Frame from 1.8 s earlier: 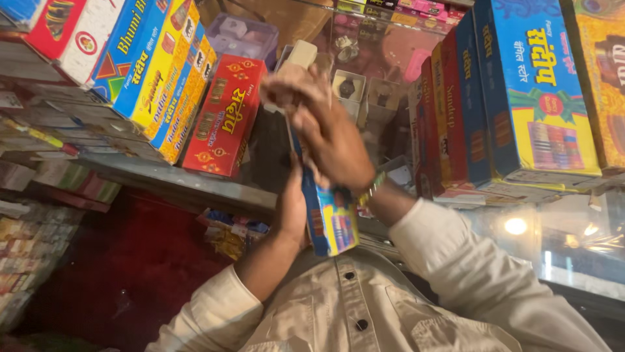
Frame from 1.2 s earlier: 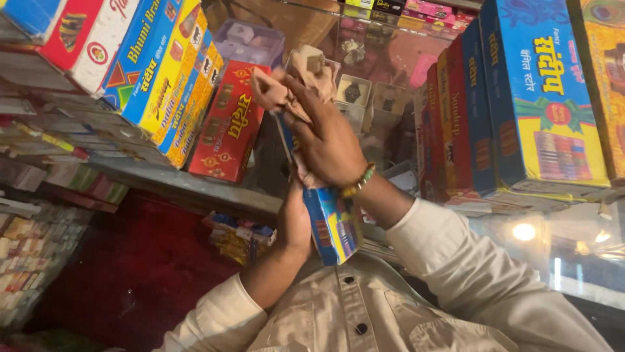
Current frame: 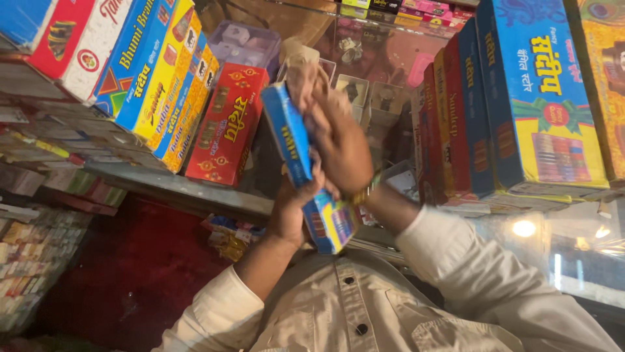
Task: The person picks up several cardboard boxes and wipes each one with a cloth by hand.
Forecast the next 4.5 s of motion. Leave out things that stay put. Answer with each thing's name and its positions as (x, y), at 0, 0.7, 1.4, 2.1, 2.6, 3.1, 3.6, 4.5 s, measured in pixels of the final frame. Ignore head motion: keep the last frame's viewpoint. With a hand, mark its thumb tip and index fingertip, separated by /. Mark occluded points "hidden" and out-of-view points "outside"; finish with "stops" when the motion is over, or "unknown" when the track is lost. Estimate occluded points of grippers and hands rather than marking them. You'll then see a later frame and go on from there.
blue and yellow cardboard box: (305, 166) (272, 146) (293, 150) (312, 136) (291, 143) (290, 155) (310, 165) (301, 163)
peach wiping cloth: (311, 88) (319, 177) (323, 202) (323, 191) (323, 187) (316, 157) (337, 119) (321, 134)
left hand: (314, 191)/(313, 156) (288, 176)/(291, 161) (279, 148)/(284, 131) (304, 165)/(325, 168) (293, 169)/(313, 158) (291, 168)/(290, 184) (299, 168)/(304, 155) (298, 163)/(322, 155)
right hand: (314, 124)/(315, 92) (313, 199)/(308, 171) (338, 224)/(329, 181) (329, 188)/(325, 159) (325, 212)/(320, 186) (333, 173)/(331, 139) (352, 124)/(344, 109) (318, 152)/(322, 123)

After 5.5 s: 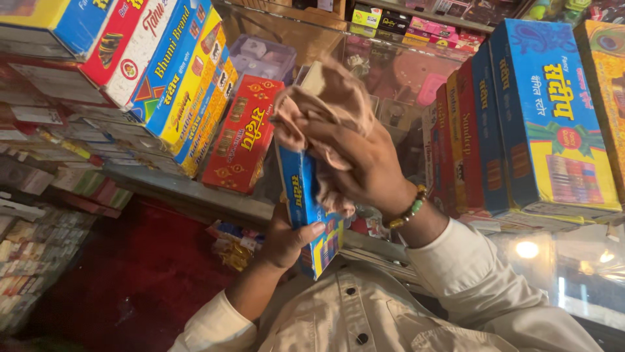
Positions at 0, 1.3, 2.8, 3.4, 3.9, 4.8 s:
blue and yellow cardboard box: (306, 196) (326, 193) (305, 162) (312, 169) (343, 196) (342, 156)
peach wiping cloth: (322, 117) (332, 118) (339, 199) (349, 189) (351, 132) (386, 253)
left hand: (321, 227)/(322, 187) (323, 203)/(328, 180) (307, 168)/(315, 155) (293, 160)/(288, 142) (342, 204)/(348, 199) (314, 170)/(347, 150)
right hand: (318, 152)/(307, 130) (347, 118)/(346, 90) (340, 221)/(339, 191) (360, 183)/(347, 176) (355, 129)/(355, 114) (389, 235)/(391, 228)

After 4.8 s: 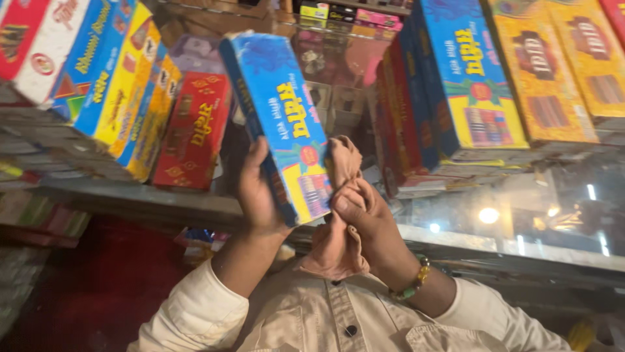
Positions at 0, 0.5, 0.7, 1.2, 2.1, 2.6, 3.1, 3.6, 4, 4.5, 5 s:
blue and yellow cardboard box: (279, 127) (378, 136) (378, 130) (361, 135) stops
red cardboard box: (192, 130) (192, 130) (192, 130) (219, 118) (283, 177) (281, 172) (249, 158) (240, 164) (260, 154) (235, 137) (222, 151)
peach wiping cloth: (338, 220) (406, 240) (391, 224) (293, 194) (250, 65) (266, 78) (225, 125) (244, 110) (265, 196) (267, 152) (239, 187)
left hand: (251, 142)/(285, 121) (377, 154)/(368, 121) (364, 141)/(363, 127) (229, 157)/(189, 132) (248, 183)/(275, 168) (265, 197)/(279, 161) (227, 178)/(246, 183) (233, 179)/(245, 161) (228, 170)/(244, 150) (208, 153)/(246, 139) (200, 166)/(234, 148)
right hand: (339, 202)/(340, 196) (412, 226)/(407, 212) (395, 224)/(391, 205) (300, 182)/(300, 175) (231, 95)/(226, 70) (282, 91)/(280, 69) (239, 147)/(235, 112) (241, 148)/(239, 117) (256, 233)/(224, 216) (268, 201)/(262, 154) (252, 214)/(239, 177)

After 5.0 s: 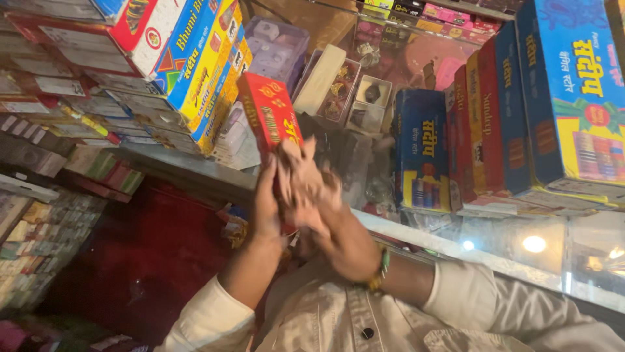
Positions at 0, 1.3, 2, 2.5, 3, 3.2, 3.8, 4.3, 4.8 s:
red cardboard box: (277, 142) (327, 155) (354, 178) (327, 184) (304, 154) (345, 178) (346, 193) (335, 203) (313, 215)
peach wiping cloth: (305, 186) (369, 156) (378, 58) (334, 99) (348, 179) (385, 85) (380, 73) (351, 81) (356, 126)
left hand: (270, 160)/(301, 145) (331, 177)/(292, 131) (367, 209)/(362, 172) (323, 188)/(335, 188) (292, 150)/(298, 135) (328, 170)/(334, 160) (349, 205)/(342, 163) (332, 196)/(340, 180) (333, 221)/(327, 178)
right hand: (314, 215)/(307, 176) (361, 165)/(365, 131) (373, 89)/(381, 63) (325, 140)/(328, 98) (351, 218)/(345, 177) (379, 117)/(377, 95) (361, 110)/(373, 79) (351, 121)/(340, 88) (333, 167)/(353, 134)

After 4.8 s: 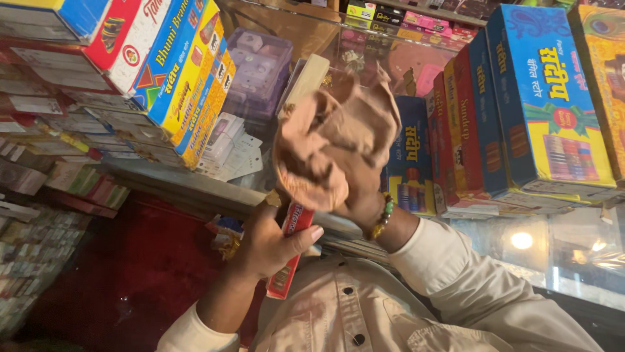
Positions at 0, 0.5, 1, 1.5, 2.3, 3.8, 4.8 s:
red cardboard box: (296, 225) (307, 213) (255, 141) (263, 142) (274, 149) (349, 168) (369, 230)
peach wiping cloth: (332, 137) (308, 118) (298, 219) (292, 171) (319, 194) (386, 129) (399, 204)
left hand: (316, 230)/(309, 188) (313, 240)/(307, 182) (232, 154)/(262, 132) (265, 146)/(284, 134) (252, 150)/(288, 129) (377, 199)/(374, 187) (371, 207)/(373, 193)
right hand: (312, 177)/(330, 145) (315, 117)/(302, 110) (304, 245)/(293, 201) (288, 218)/(286, 170) (326, 208)/(309, 181) (393, 168)/(391, 112) (391, 236)/(379, 201)

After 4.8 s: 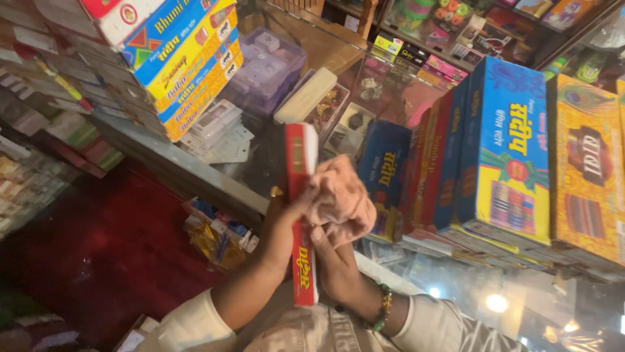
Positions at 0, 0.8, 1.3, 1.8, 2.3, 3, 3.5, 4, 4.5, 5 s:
red cardboard box: (302, 213) (286, 175) (273, 128) (395, 162) (408, 165) stops
blue and yellow cardboard box: outside outside outside outside outside outside outside outside (260, 121) (270, 106)
peach wiping cloth: (340, 198) (333, 155) (293, 169) (407, 261) (378, 257) (406, 226) (250, 51) (166, 109) (320, 146) (274, 138)
left hand: (308, 190)/(320, 182) (265, 139)/(280, 139) (261, 107)/(289, 117) (387, 137)/(393, 119) (425, 90)/(420, 71) (419, 91)/(420, 85) outside (33, 33)/outside (230, 113)/(288, 125) (257, 132)/(301, 139)
right hand: (323, 226)/(324, 192) (320, 170)/(334, 150) (290, 203)/(290, 177) (409, 284)/(402, 270) (388, 284)/(386, 272) (409, 250)/(407, 247) (261, 32)/outside (174, 10)/outside (289, 191)/(305, 148) (265, 183)/(264, 158)

